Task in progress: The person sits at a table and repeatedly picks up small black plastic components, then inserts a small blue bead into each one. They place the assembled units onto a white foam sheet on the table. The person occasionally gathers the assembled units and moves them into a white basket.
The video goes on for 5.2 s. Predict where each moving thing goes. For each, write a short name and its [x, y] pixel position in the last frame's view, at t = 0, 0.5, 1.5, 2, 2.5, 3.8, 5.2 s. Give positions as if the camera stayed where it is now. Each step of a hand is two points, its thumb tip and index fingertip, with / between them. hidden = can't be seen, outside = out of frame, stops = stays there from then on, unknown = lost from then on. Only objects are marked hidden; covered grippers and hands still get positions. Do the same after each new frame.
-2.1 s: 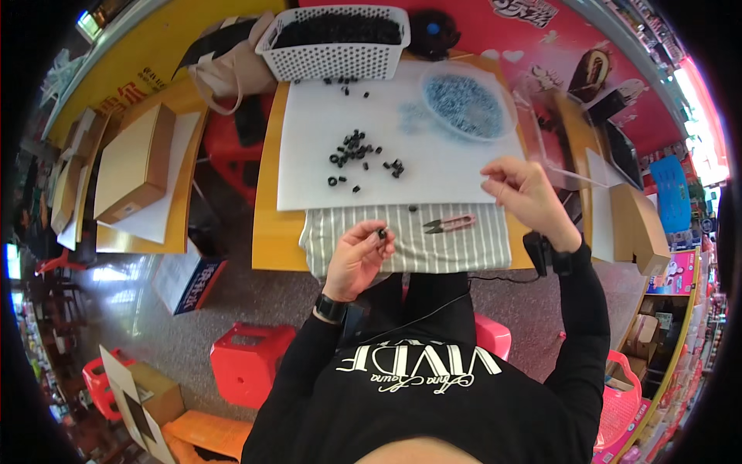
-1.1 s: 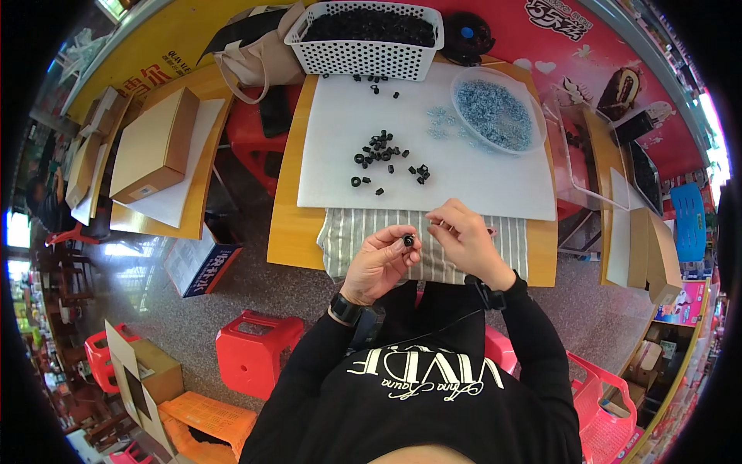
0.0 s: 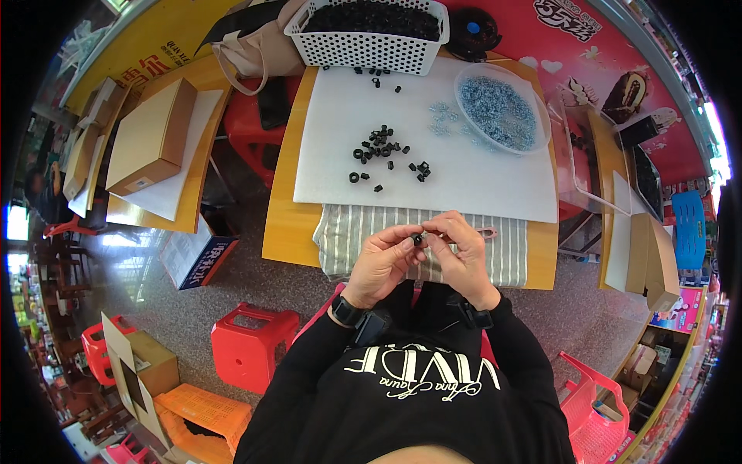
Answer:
black plastic ring component: [417, 239] [418, 238] [412, 239] [416, 241] [418, 243] [414, 252] [417, 257]
small black plastic plug: [435, 219] [435, 219] [428, 235] [424, 243] [421, 245] hidden hidden
left hand: [408, 241]/[420, 228] [409, 242]/[418, 229] [405, 241]/[414, 228] [408, 243]/[417, 231] [410, 246]/[418, 234] [407, 249]/[417, 247] [410, 255]/[421, 246]
right hand: [430, 237]/[427, 227] [424, 244]/[428, 236] [439, 233]/[440, 230] [434, 247]/[430, 240] [431, 250]/[428, 244] [420, 259]/[414, 247] [415, 272]/[410, 250]

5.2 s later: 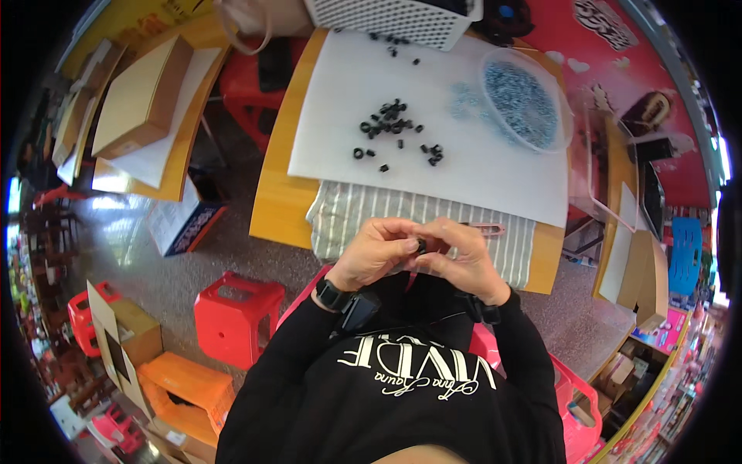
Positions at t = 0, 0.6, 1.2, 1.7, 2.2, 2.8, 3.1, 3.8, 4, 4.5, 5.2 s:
small blue bead: hidden hidden hidden hidden hidden hidden hidden hidden hidden [485, 191] [444, 221]
left hand: [412, 243]/[425, 234] [413, 232]/[423, 212] [418, 235]/[429, 218] [414, 235]/[428, 218] [413, 230]/[427, 214] [425, 232]/[425, 221] [425, 234]/[424, 223] [425, 234]/[424, 222] [424, 234]/[423, 223] [423, 236]/[423, 225] [414, 234]/[423, 219]
right hand: [417, 262]/[414, 238] [604, 171]/[601, 166] [427, 143]/[424, 131] [400, 149]/[395, 142] [400, 152]/[400, 146] [434, 201]/[437, 193] [465, 119]/[463, 107] [481, 160]/[479, 150] [485, 193]/[485, 180] [484, 198]/[487, 189] [445, 228]/[448, 226]

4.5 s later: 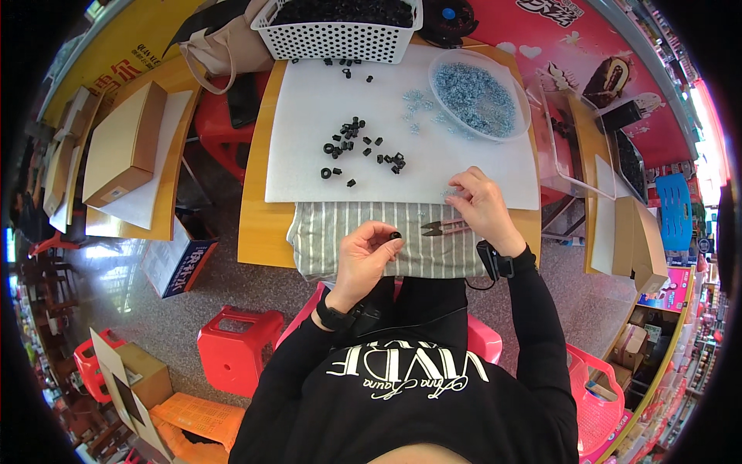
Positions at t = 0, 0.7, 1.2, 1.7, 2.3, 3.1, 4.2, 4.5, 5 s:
small black plastic plug: [350, 182] [350, 182] [350, 182] [350, 182] [350, 182] [350, 182] [392, 244] stops
small blue bead: [452, 191] [416, 226] [401, 243] hidden hidden hidden hidden hidden hidden
left hand: [399, 243]/[397, 232] [389, 242]/[396, 227] [391, 246]/[395, 233] [392, 246]/[398, 233] [393, 246]/[400, 235] [383, 240]/[393, 228] [381, 242]/[387, 232] [383, 243]/[391, 233] [385, 246]/[392, 238]
right hand: [453, 198]/[454, 189] [418, 232]/[420, 230] [409, 244]/[409, 241] [410, 246]/[410, 241] [408, 242]/[406, 238] [397, 200]/[393, 193] [402, 245]/[401, 241] [402, 243]/[403, 241] [399, 247]/[402, 247]

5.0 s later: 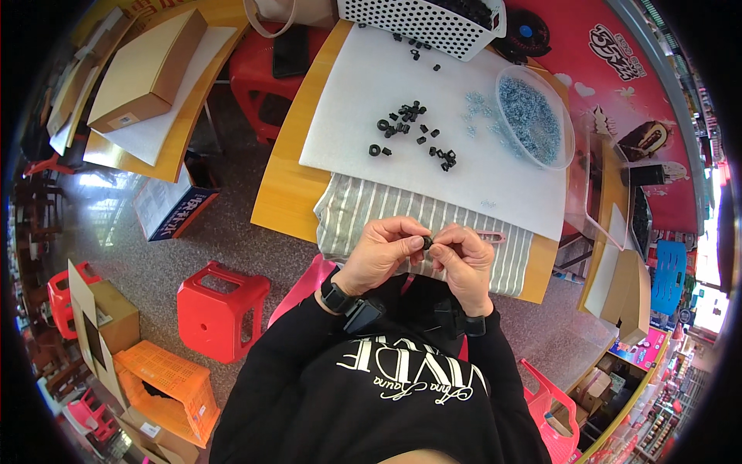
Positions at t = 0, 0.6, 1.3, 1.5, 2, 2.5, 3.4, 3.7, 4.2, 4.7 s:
left hand: [417, 242]/[426, 234] [419, 244]/[427, 237] [421, 245]/[426, 226] [421, 248]/[426, 234] [419, 253]/[424, 240] [420, 248]/[429, 235] [419, 247]/[435, 232] [420, 246]/[435, 229] [423, 234]/[432, 224] [431, 233]/[439, 233]
right hand: [432, 245]/[436, 247] [432, 248]/[438, 248] [425, 262]/[421, 236] [424, 265]/[418, 241] [420, 265]/[419, 244] [417, 263]/[421, 242] [430, 256]/[432, 237] [428, 256]/[431, 237] [431, 250]/[431, 227] [440, 255]/[450, 242]

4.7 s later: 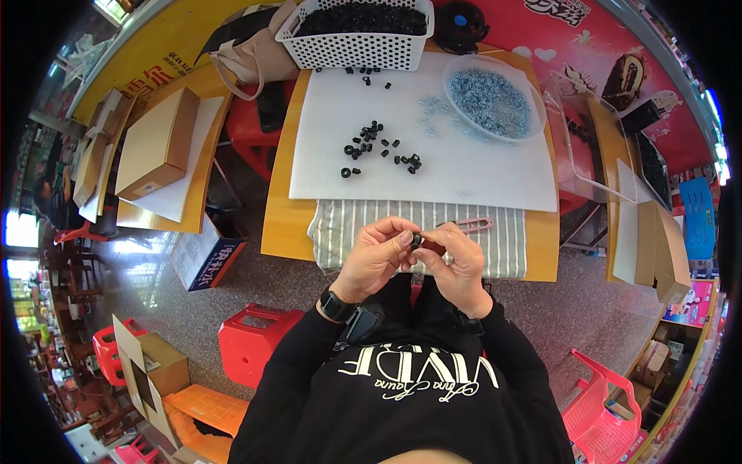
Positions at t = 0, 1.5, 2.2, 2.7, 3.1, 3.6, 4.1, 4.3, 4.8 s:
black plastic ring component: [416, 240] [414, 244] hidden hidden [410, 223] [409, 225] [389, 215] [396, 216] [384, 218]
left hand: [404, 230]/[414, 229] [405, 230]/[419, 238] [408, 239]/[419, 208] [417, 246]/[430, 227] [407, 230]/[413, 214] [400, 226]/[409, 214] [388, 222]/[394, 209] [386, 219]/[397, 206] [374, 219]/[384, 208]
right hand: [418, 249]/[422, 234] [424, 245]/[421, 241] [427, 239]/[422, 225] [431, 245]/[426, 235] [426, 235]/[422, 225] [414, 234]/[418, 224] [412, 237]/[418, 235] [416, 229]/[421, 229] [421, 227]/[420, 219]

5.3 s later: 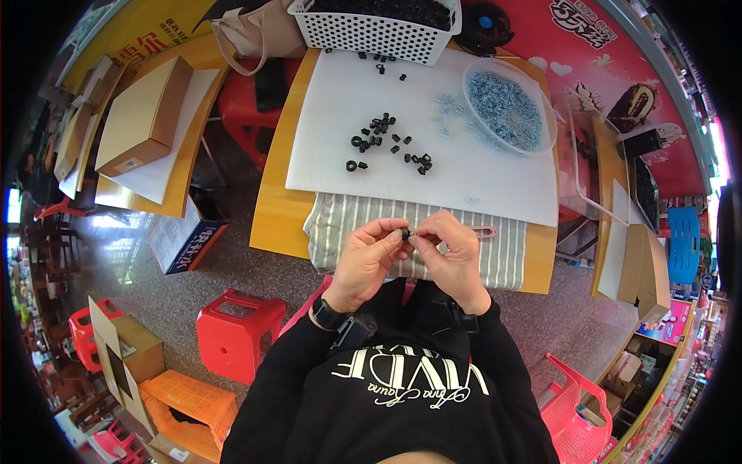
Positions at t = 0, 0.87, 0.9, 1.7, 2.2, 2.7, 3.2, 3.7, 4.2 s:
black plastic ring component: [405, 233] [399, 228] [400, 229] [412, 241] [414, 241] [416, 246] [415, 252] [413, 257] hidden
small black plastic plug: hidden [437, 230] [436, 230] [419, 243] [417, 243] hidden hidden hidden hidden
left hand: [395, 232]/[405, 223] [388, 227]/[401, 218] [389, 228]/[402, 219] [403, 239]/[413, 231] [404, 241]/[414, 231] [406, 246]/[415, 236] [406, 249]/[415, 230] [406, 253]/[416, 236] [407, 246]/[420, 229]
right hand: [417, 239]/[420, 236] [447, 237]/[446, 230] [447, 236]/[445, 228] [420, 250]/[422, 242] [423, 248]/[424, 242] [420, 255]/[421, 242] [415, 262]/[405, 245] [411, 261]/[404, 250] [579, 187]/[584, 174]

